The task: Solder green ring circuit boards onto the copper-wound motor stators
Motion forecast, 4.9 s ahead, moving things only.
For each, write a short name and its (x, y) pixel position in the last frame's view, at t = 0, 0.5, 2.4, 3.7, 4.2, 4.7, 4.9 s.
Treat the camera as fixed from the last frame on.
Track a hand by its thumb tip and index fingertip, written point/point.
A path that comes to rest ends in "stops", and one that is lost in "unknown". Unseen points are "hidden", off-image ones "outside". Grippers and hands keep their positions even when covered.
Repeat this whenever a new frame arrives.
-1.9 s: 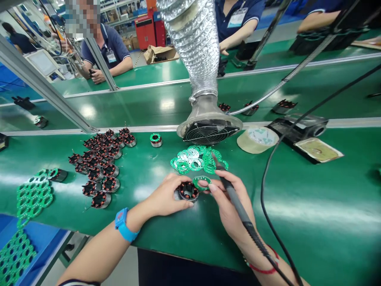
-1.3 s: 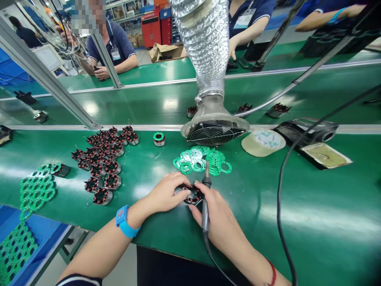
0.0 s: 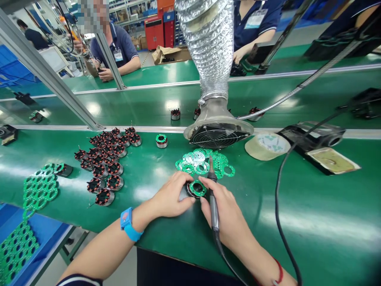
soldering iron: (213, 202) (220, 200) hidden hidden hidden (234, 187) (222, 198)
bunch of copper-wound stators: (186, 114) (186, 114) (162, 112) (189, 116) (187, 116) (143, 144) (142, 147)
left hand: (195, 199)/(197, 183) (199, 200)/(207, 189) (158, 109)/(151, 105) (188, 118)/(187, 107) (187, 117)/(185, 115) (139, 145)/(149, 144) (157, 154)/(158, 154)
right hand: (202, 197)/(199, 179) (208, 195)/(211, 180) unknown

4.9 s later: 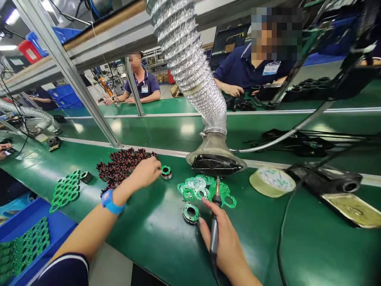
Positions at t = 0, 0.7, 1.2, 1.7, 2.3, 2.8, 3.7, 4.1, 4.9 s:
soldering iron: (215, 224) (201, 223) (201, 222) (201, 224) (209, 230) (232, 232) (233, 229) (201, 220) (198, 224)
bunch of copper-wound stators: (150, 165) (145, 173) stops
left hand: (161, 173)/(163, 173) (187, 209)/(187, 212) (183, 197)/(182, 197) (189, 204)/(188, 204) (184, 199)/(184, 202) (186, 198)/(185, 200) (188, 197)/(186, 200) (186, 198)/(186, 198) (189, 209)/(187, 210)
right hand: (202, 217)/(204, 201) (192, 222)/(190, 202) (192, 223)/(190, 202) (190, 225)/(189, 202) (199, 218)/(196, 201) (217, 223)/(213, 212) (218, 220)/(214, 210) (191, 215)/(189, 198) (191, 220)/(186, 201)

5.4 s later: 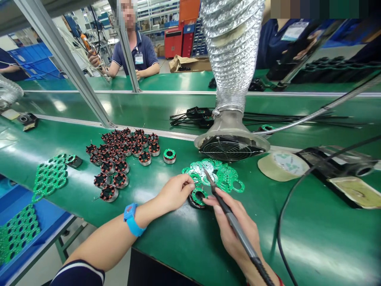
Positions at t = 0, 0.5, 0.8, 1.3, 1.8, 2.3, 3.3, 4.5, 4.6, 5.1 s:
soldering iron: (232, 218) (249, 227) (246, 221) (217, 210) (221, 213) (220, 221) (257, 232) (227, 211) (230, 214) (219, 210)
green ring circuit board: (199, 196) (199, 197) (199, 196) (204, 197) (205, 200) (202, 200) (204, 201) (202, 198) (207, 199) (202, 200)
left hand: (193, 186)/(193, 190) (191, 186)/(193, 190) (192, 186)/(193, 190) (195, 195)/(196, 190) (196, 195)/(197, 197) (195, 192)/(196, 195) (195, 192)/(193, 198) (202, 211)/(204, 186) (204, 217)/(208, 191) (196, 201)/(202, 189)
right hand: (215, 207)/(215, 190) (232, 217)/(224, 207) (229, 213)/(226, 198) (204, 204)/(206, 185) (205, 206)/(210, 187) (210, 209)/(205, 193) (239, 221)/(231, 210) (211, 204)/(216, 188) (210, 204)/(216, 189) (217, 211)/(210, 195)

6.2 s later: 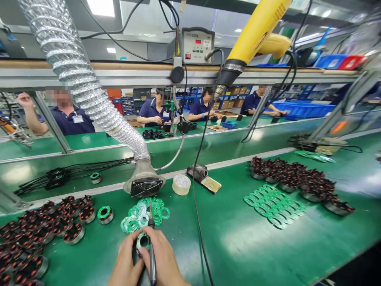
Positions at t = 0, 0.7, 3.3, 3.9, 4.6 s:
soldering iron: (152, 248) (191, 199) (190, 222) (165, 228) (163, 238)
copper-wound stator: (143, 244) (103, 189) (33, 200) stops
green ring circuit board: (143, 241) (98, 187) (34, 195) stops
copper-wound stator: (88, 214) hidden (104, 225) (107, 243) (132, 256)
left hand: (143, 251)/(142, 232) (114, 191)/(106, 181) (108, 230)/(107, 226) (101, 259)/(97, 245) (129, 274)/(135, 244)
right hand: (149, 249)/(143, 228) (182, 196)/(182, 189) (175, 225)/(181, 214) (157, 234)/(159, 220) (157, 237)/(151, 227)

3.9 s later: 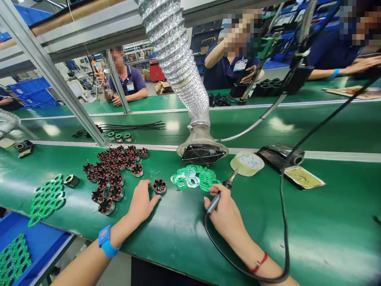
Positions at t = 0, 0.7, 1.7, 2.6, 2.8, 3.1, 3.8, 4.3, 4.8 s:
soldering iron: (218, 197) (215, 204) (250, 218) (250, 229) (242, 225) (230, 214) (210, 223) (210, 218) (199, 205)
copper-wound stator: (160, 187) (183, 204) (194, 198) (195, 201) (192, 198) (192, 204) (189, 208) (187, 209) (188, 201)
green ring circuit board: hidden (201, 195) (202, 195) (202, 195) (202, 195) (205, 200) (202, 218) (201, 217) (196, 202)
left hand: (156, 195)/(153, 185) (180, 214)/(185, 197) (197, 208)/(197, 190) (198, 209)/(198, 189) (197, 208)/(195, 191) (198, 219)/(197, 198) (185, 206)/(193, 204) (178, 206)/(191, 206) (189, 210)/(194, 199)
right hand: (207, 198)/(211, 188) (208, 200)/(201, 190) (232, 208)/(228, 208) (228, 214)/(227, 204) (226, 211)/(220, 197) (211, 200)/(214, 191) (198, 221)/(198, 206) (196, 217)/(196, 200) (192, 204)/(188, 194)

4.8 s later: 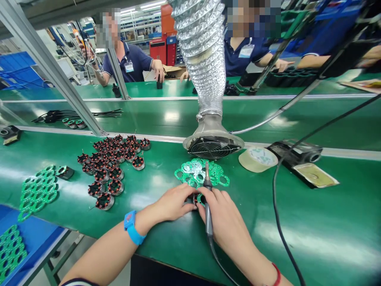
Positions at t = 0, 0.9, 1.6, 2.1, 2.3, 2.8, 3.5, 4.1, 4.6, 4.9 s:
soldering iron: (208, 203) (220, 214) (220, 218) (207, 209) (210, 205) (212, 209) (242, 222) (230, 214) (224, 205) (218, 207)
copper-wound stator: (196, 199) (203, 208) (203, 208) (195, 203) (199, 202) (200, 203) (199, 204) (199, 204) (200, 199) (198, 202)
left hand: (195, 208)/(201, 195) (208, 216)/(204, 202) (203, 213)/(209, 205) (184, 205)/(188, 201) (185, 202)/(187, 204) (198, 201)/(191, 199) (187, 197)/(188, 199) (187, 197)/(187, 199) (193, 206)/(192, 206) (192, 198)/(192, 200)
right hand: (200, 202)/(196, 191) (210, 208)/(207, 194) (211, 211)/(208, 198) (203, 211)/(194, 192) (196, 204)/(197, 189) (198, 208)/(199, 190) (226, 215)/(218, 207) (216, 204)/(212, 189) (206, 201)/(212, 184) (202, 204)/(204, 187)

